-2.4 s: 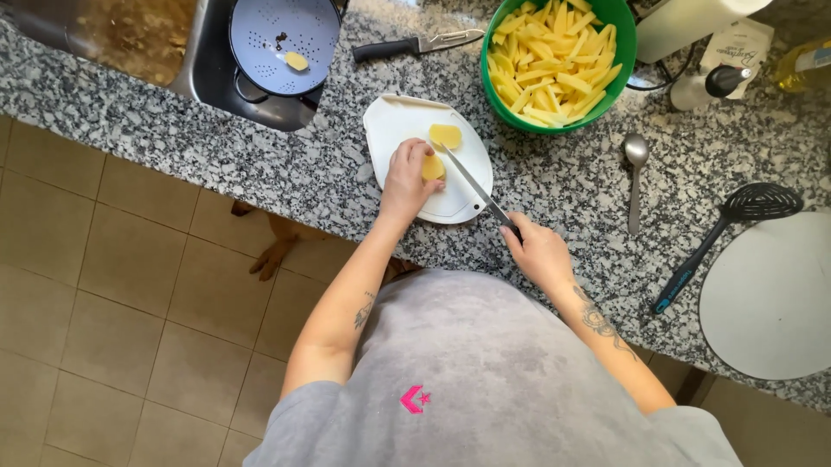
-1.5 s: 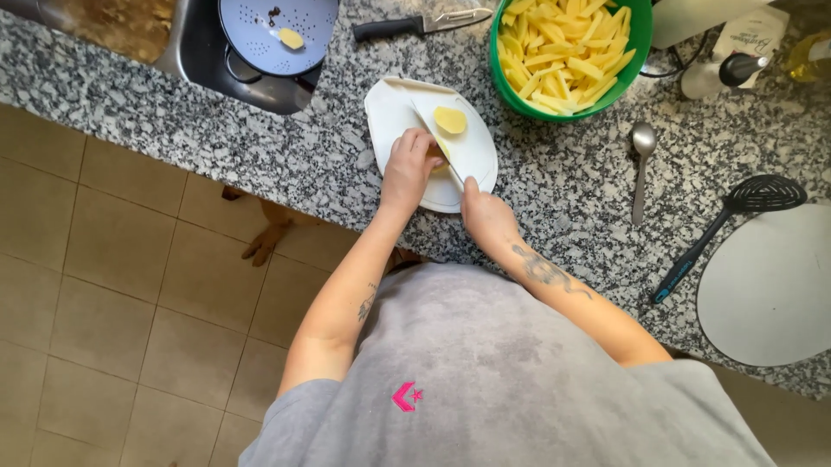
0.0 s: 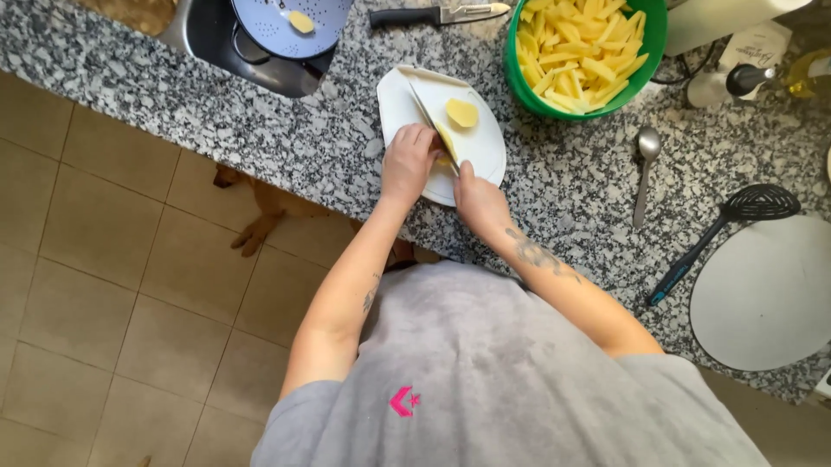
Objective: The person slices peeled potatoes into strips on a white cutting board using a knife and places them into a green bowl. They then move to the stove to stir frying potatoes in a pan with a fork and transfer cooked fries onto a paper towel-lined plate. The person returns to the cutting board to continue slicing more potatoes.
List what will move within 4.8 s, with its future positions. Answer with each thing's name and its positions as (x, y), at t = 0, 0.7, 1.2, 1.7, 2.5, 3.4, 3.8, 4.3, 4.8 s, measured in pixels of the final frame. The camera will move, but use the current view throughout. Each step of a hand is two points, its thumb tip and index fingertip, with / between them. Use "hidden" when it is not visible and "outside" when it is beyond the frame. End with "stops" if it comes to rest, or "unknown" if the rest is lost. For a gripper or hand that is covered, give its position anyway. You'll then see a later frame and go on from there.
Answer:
large black-handled kitchen knife: (443, 140) (439, 141) (443, 152) (433, 144) (496, 191) (534, 208) (514, 221) (533, 215) (543, 209)
peeled potato piece: (439, 152) (435, 147) (433, 155) (430, 153) (438, 150) (410, 141) stops
handful of potato strips: hidden hidden (444, 151) (444, 151) (440, 174) (462, 154) (465, 149) (532, 27) hidden
left hand: (438, 154)/(432, 138) (436, 153)/(428, 143) (429, 154)/(426, 148) (426, 162)/(427, 144) (444, 153)/(448, 155) (462, 161)/(459, 138) (453, 145)/(454, 137) (540, 35)/(542, 27) (421, 172)/(408, 163)
right hand: (455, 178)/(462, 179) (454, 183)/(461, 181) (459, 190)/(466, 196) (445, 182)/(455, 180) (526, 231)/(530, 218) (554, 236)/(556, 231) (527, 235)/(522, 228) (543, 234)/(539, 228) (555, 231)/(554, 222)

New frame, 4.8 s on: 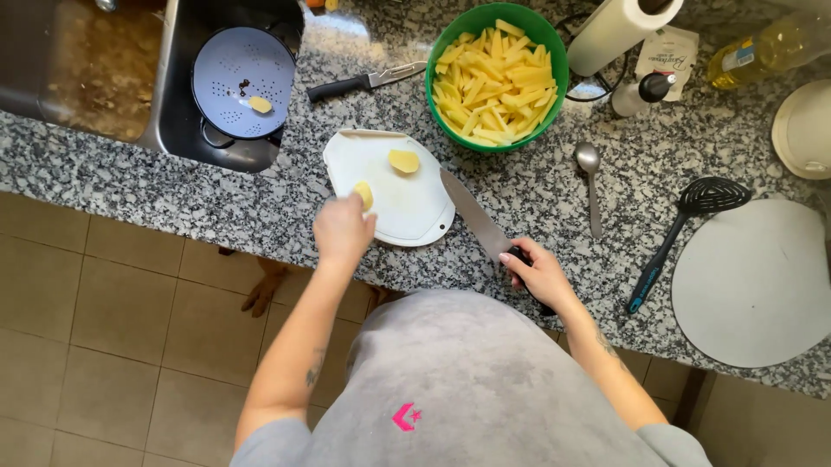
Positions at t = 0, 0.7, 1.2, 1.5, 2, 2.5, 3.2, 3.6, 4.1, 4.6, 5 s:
large black-handled kitchen knife: (491, 237) (492, 237) (447, 211) (423, 203) (385, 175) (383, 176) (375, 175) (403, 203) (391, 180) (404, 208) (402, 209)
peeled potato piece: (404, 161) (411, 161) (390, 190) (395, 187) (395, 186) (396, 181) (391, 188) (402, 194) hidden hidden hidden
left hand: (373, 220)/(359, 214) (404, 155)/(407, 137) (379, 198)/(379, 185) (391, 194)/(387, 182) (389, 195)/(385, 184) (387, 195)/(385, 184) (385, 194)/(383, 187) (380, 189)/(381, 188) (372, 201)/(363, 183) (365, 206)/(358, 193) (370, 205)/(369, 193)
right hand: (503, 256)/(505, 247) (503, 256)/(504, 250) (464, 242)/(472, 233) (454, 230)/(455, 227) (412, 202)/(413, 195) (411, 205)/(413, 201) (400, 207)/(401, 195) (426, 228)/(428, 230) (415, 210)/(419, 206) (428, 233)/(432, 233) (426, 234)/(428, 232)

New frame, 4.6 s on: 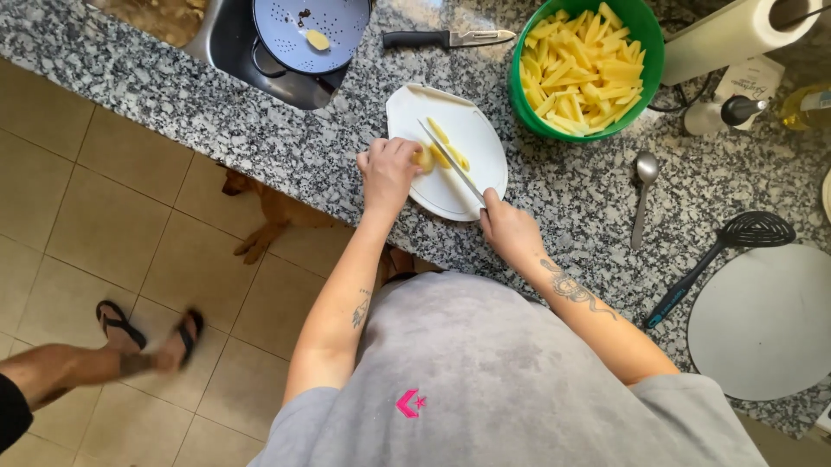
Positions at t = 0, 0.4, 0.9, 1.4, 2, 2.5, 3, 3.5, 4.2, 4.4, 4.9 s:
large black-handled kitchen knife: (465, 178) (462, 178) (444, 146) (456, 171) (450, 169) (437, 154) (433, 150) (438, 165) (555, 130) (575, 154) (565, 235)
bunch of potato strips: (448, 150) (448, 150) (448, 150) (448, 150) (448, 150) (448, 150) (448, 150) (448, 150) (457, 156) (461, 151) (469, 135)
left hand: (420, 168)/(417, 153) (425, 168)/(428, 156) (421, 169)/(427, 150) (430, 164)/(428, 149) (430, 163)/(425, 149) (432, 164)/(424, 154) (427, 164)/(421, 155) (423, 158)/(420, 157) (481, 206)/(475, 137) (480, 173)/(469, 145) (463, 157)/(470, 143)
right hand: (485, 209)/(488, 209) (482, 209)/(483, 207) (457, 177)/(460, 167) (475, 204)/(477, 201) (469, 200)/(471, 197) (459, 191)/(462, 186) (457, 182)/(457, 171) (459, 204)/(459, 195) (557, 140)/(548, 146) (579, 162)/(568, 166) (571, 252)/(567, 252)

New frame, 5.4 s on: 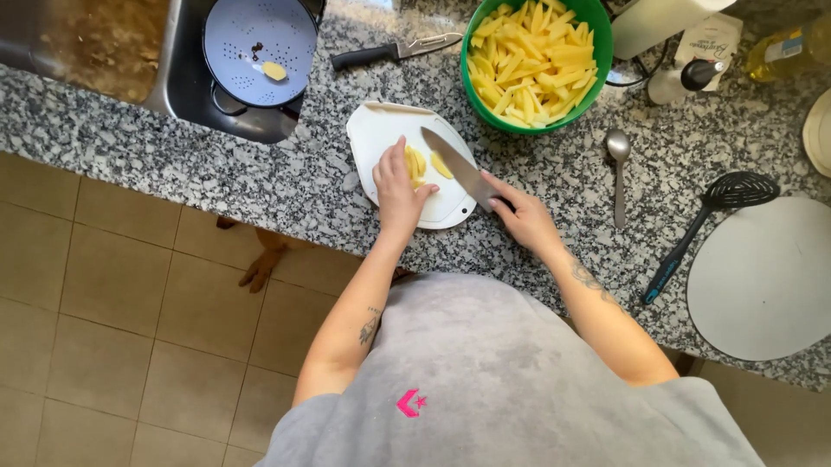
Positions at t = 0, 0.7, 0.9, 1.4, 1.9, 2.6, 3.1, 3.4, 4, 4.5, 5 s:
large black-handled kitchen knife: (474, 183) (444, 195) (445, 197) (487, 179) (598, 158) (624, 188) (551, 218) (549, 182) (547, 252) (488, 198) (463, 179)
small peeled potato slice: (274, 70) (274, 70) (274, 70) (274, 70) (274, 70) (274, 70) (289, 69) (266, 84) (432, 172) (431, 162) (433, 161)
bunch of potato strips: (418, 165) (417, 168) (418, 168) (457, 127) hidden hidden hidden hidden hidden hidden hidden
left hand: (432, 187)/(401, 137) (410, 194)/(413, 152) (413, 188)/(425, 149) (441, 145)/(466, 119) (418, 180)/(429, 158) (488, 108)/(478, 67) (280, 79)/(292, 57) (275, 94)/(270, 74) (431, 183)/(446, 163) (429, 163)/(426, 153) (433, 159)/(425, 152)
right hand: (492, 198)/(483, 172) (458, 209)/(449, 179) (459, 205)/(449, 178) (494, 187)/(491, 154) (610, 192)/(593, 154) (614, 238)/(637, 209) (547, 229)/(560, 208) (548, 226)/(557, 204) (541, 262)/(543, 244) (513, 233)/(515, 234) (490, 210)/(496, 212)

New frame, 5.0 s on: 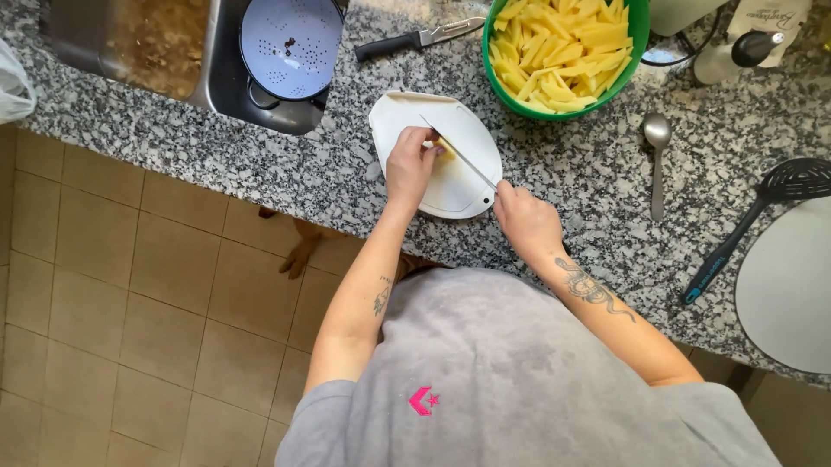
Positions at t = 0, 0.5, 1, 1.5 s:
left hand: (443, 147)/(436, 140) (442, 146)/(434, 139) (434, 156)/(414, 121) (433, 145)/(441, 146)

